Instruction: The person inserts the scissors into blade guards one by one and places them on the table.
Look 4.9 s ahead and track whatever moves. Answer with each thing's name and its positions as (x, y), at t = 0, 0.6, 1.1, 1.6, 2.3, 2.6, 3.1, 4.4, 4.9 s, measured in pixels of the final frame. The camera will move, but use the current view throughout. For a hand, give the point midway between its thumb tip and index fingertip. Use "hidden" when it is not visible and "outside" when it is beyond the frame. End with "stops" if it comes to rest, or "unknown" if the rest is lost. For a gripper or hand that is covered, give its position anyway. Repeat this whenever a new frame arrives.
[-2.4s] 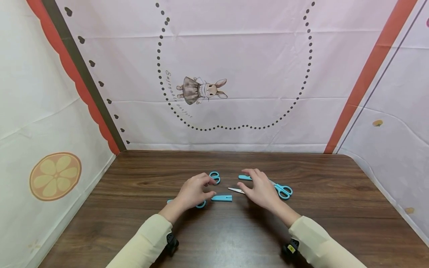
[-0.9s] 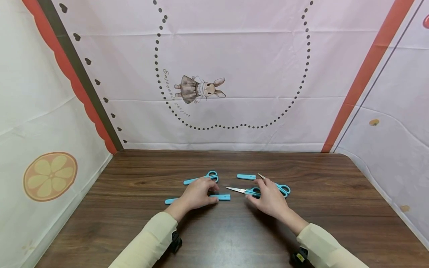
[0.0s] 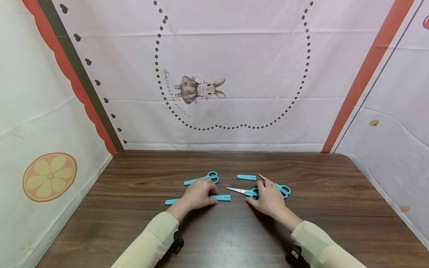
light blue scissors: (246, 192) (246, 192) (247, 192) (249, 190) (248, 186) (247, 184) (247, 183) (245, 183) (243, 183)
light blue blade guard: (221, 197) (221, 197) (220, 196) (222, 195) (218, 190) (216, 186) (212, 184) stops
left hand: (216, 199) (215, 199) (215, 197) (217, 195) (213, 189) (210, 187) (206, 186) (201, 185) (202, 186)
right hand: (249, 193) (251, 194) (253, 191) (254, 188) (254, 184) (253, 182) (254, 181) (250, 182) (249, 183)

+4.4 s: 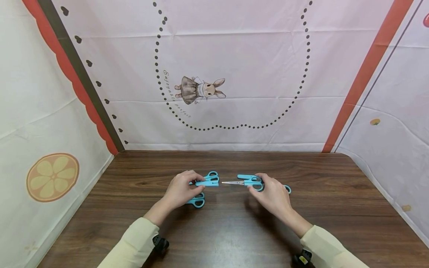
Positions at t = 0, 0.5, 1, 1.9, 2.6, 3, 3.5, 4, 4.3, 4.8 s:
light blue scissors: (244, 183) (242, 183) (241, 184) (237, 186) stops
light blue blade guard: (208, 183) (209, 183) (209, 183) (213, 186) (216, 186) stops
left hand: (202, 185) (202, 185) (204, 186) (208, 188) stops
right hand: (250, 182) (249, 183) (247, 183) (243, 184) (241, 184) unknown

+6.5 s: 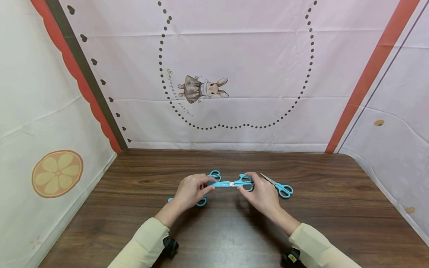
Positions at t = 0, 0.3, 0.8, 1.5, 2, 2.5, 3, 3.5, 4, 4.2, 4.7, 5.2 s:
light blue blade guard: (219, 184) (220, 184) (221, 184) (222, 183) (222, 183) (222, 184) (223, 185) (223, 184) (224, 185) (224, 185) (224, 188) (224, 191)
left hand: (213, 186) (213, 186) (215, 186) (216, 185) (216, 185) (217, 186) (217, 186) (218, 186) (218, 187) (219, 188) (219, 190) (219, 192)

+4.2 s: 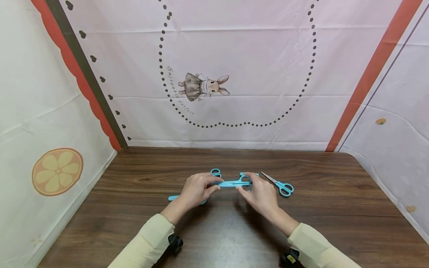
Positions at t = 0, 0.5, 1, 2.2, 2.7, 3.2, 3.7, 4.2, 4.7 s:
light blue scissors: (235, 183) (235, 186) (235, 188) (236, 191) (238, 192) (240, 192) stops
light blue blade guard: (225, 184) (225, 187) (225, 190) (225, 192) (227, 192) (229, 192) stops
left hand: (219, 187) (219, 189) (219, 191) (219, 194) (221, 194) stops
right hand: (238, 181) (237, 182) (238, 186) (241, 192) (242, 193) (244, 193) stops

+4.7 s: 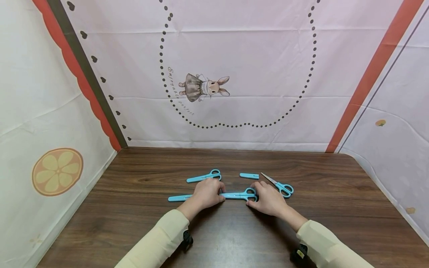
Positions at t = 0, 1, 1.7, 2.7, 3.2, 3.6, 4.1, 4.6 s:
left hand: (222, 196) (223, 197) (224, 193) (232, 181) (237, 177) (242, 175) (245, 175) (246, 173)
right hand: (246, 196) (247, 196) (249, 194) (256, 190) (263, 187) (268, 185) (275, 182) (280, 182)

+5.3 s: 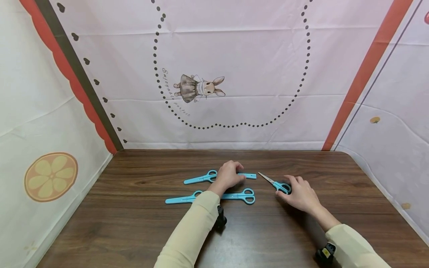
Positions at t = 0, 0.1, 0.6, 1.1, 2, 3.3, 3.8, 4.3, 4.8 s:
light blue blade guard: (247, 176) (247, 176) (247, 175) (247, 175) (244, 175) (241, 174) (237, 174) (232, 175) (228, 175)
left hand: (242, 173) (242, 173) (243, 176) (242, 176) (239, 175) (236, 175) (231, 174) (227, 176) (223, 176)

